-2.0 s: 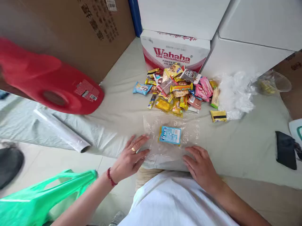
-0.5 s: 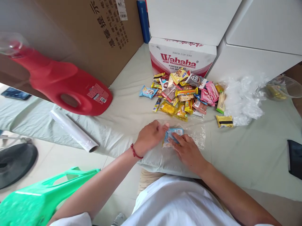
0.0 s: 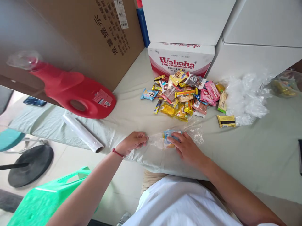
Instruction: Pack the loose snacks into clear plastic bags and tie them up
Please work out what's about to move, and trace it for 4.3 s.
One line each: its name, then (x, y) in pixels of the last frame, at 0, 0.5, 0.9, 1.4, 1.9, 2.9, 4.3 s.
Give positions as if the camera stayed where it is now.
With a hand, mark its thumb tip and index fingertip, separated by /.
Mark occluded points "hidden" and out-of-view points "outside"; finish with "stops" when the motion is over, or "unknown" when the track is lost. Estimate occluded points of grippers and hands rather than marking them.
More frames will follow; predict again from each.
clear plastic wrap sheet: (175, 137) (181, 135) (178, 136) (181, 138) (180, 136) (176, 142) (181, 144)
left hand: (150, 137)/(144, 142) (174, 179)/(184, 174) (154, 134)/(154, 137) (172, 166)/(180, 164) (168, 140)/(170, 133) unknown
right hand: (178, 146)/(167, 139) (174, 145)/(165, 135) (173, 145)/(165, 133) (170, 144)/(165, 135) (176, 142)/(170, 132) (175, 151)/(162, 143) (193, 151)/(192, 150)

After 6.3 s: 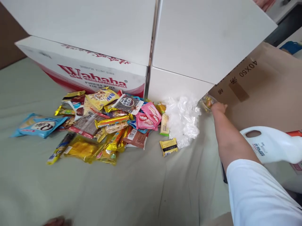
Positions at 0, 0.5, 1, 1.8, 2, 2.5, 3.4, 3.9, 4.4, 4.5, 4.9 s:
clear plastic wrap sheet: hidden (191, 128) (202, 126) (113, 174) (92, 176) (93, 180) (114, 167) (107, 178) (112, 195) (104, 202) (109, 191)
crumpled clear plastic piece: hidden hidden hidden (118, 172) (158, 155) hidden hidden hidden hidden hidden hidden
right hand: (213, 92)/(212, 98) (204, 136)/(200, 133) (205, 134)/(204, 132) (120, 173)/(127, 169) (162, 156)/(166, 155) (100, 197)/(102, 184) (134, 163)/(141, 158) (106, 185)/(118, 178) (128, 205)/(133, 202) (128, 206)/(134, 202) (151, 166)/(147, 159)

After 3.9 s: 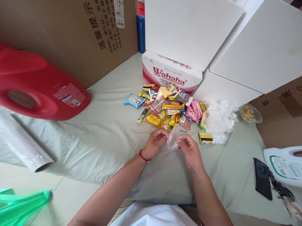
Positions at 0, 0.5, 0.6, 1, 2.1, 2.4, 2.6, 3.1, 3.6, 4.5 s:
clear plastic wrap sheet: (175, 137) (176, 147) (172, 150) (173, 146) (181, 152) (172, 156) (171, 158) (168, 160) (167, 159) (171, 158)
left hand: (170, 136)/(168, 139) (172, 136)/(172, 135) (173, 138)/(171, 137) (171, 135)/(168, 138) (164, 142)/(161, 145) (144, 139)/(141, 143) (145, 140)/(141, 145) (148, 145)/(149, 146) (136, 142)/(134, 137) (145, 155)/(141, 157)
right hand: (176, 140)/(177, 141) (186, 156)/(188, 157) (186, 157)/(187, 158) (201, 140)/(193, 138) (202, 144)/(200, 147) (206, 146)/(204, 149) (198, 144)/(198, 149) (170, 143)/(165, 140) (168, 145)/(168, 147) (196, 156)/(192, 155)

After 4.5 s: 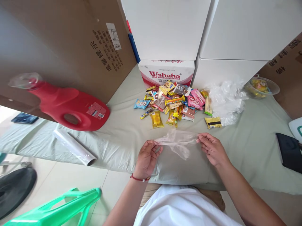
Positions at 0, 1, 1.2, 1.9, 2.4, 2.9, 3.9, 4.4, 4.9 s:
clear plastic wrap sheet: (177, 141) (165, 153) (169, 148) (172, 151) (170, 155) (184, 156) (181, 152) (176, 140) (177, 141)
left hand: (154, 141)/(153, 145) (159, 181)/(165, 179) (162, 162)/(164, 150) (155, 173)/(161, 169) (146, 181)/(152, 183) (168, 167)/(164, 165) (167, 147)/(171, 148) (158, 147)/(169, 142) (160, 142)/(168, 141)
right hand: (199, 136)/(198, 138) (187, 138)/(190, 140) (186, 138)/(189, 140) (183, 131)/(187, 133) (184, 130)/(184, 131) (188, 130)/(187, 131) (174, 125)/(172, 126) (188, 157)/(173, 153) (187, 161)/(183, 163)

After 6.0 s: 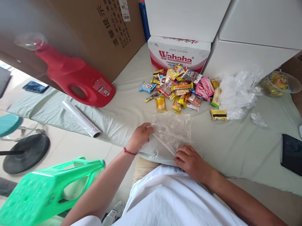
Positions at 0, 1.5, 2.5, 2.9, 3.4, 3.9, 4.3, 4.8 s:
clear plastic wrap sheet: (172, 131) (184, 143) (180, 135) (179, 136) (174, 134) (178, 141) stops
left hand: (153, 126)/(153, 125) (171, 121)/(166, 119) (157, 122)/(154, 127) (153, 119)/(149, 122) (168, 131)/(168, 124) (163, 128)/(165, 119) stops
right hand: (176, 161)/(176, 163) (189, 122)/(190, 121) (164, 155)/(163, 150) (165, 166)/(164, 166) (171, 147)/(165, 141) (210, 102)/(209, 100) (204, 89)/(208, 79) (204, 97)/(201, 86)

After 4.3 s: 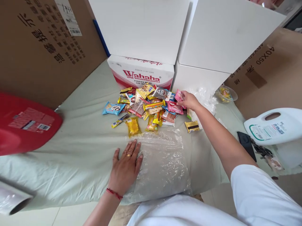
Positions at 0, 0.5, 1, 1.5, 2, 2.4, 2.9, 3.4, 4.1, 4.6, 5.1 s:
clear plastic wrap sheet: (159, 162) (159, 162) (159, 162) (159, 162) (159, 162) (159, 162) (159, 162) (159, 162) (155, 157) (151, 151) (150, 151)
pink snack packets: (176, 102) (175, 103) (174, 103) (154, 158) (155, 156) (158, 157) (151, 160) (149, 163) (152, 161) (152, 161) (157, 156)
right hand: (176, 104)/(178, 95) (178, 112)/(173, 102) (182, 105)/(179, 97) (158, 152)/(152, 147) (154, 164)/(157, 144) (161, 165)/(155, 147) (156, 168)/(147, 152) (153, 174)/(146, 153) (181, 176)/(177, 179) (174, 142)/(173, 140) (149, 136)/(146, 132)

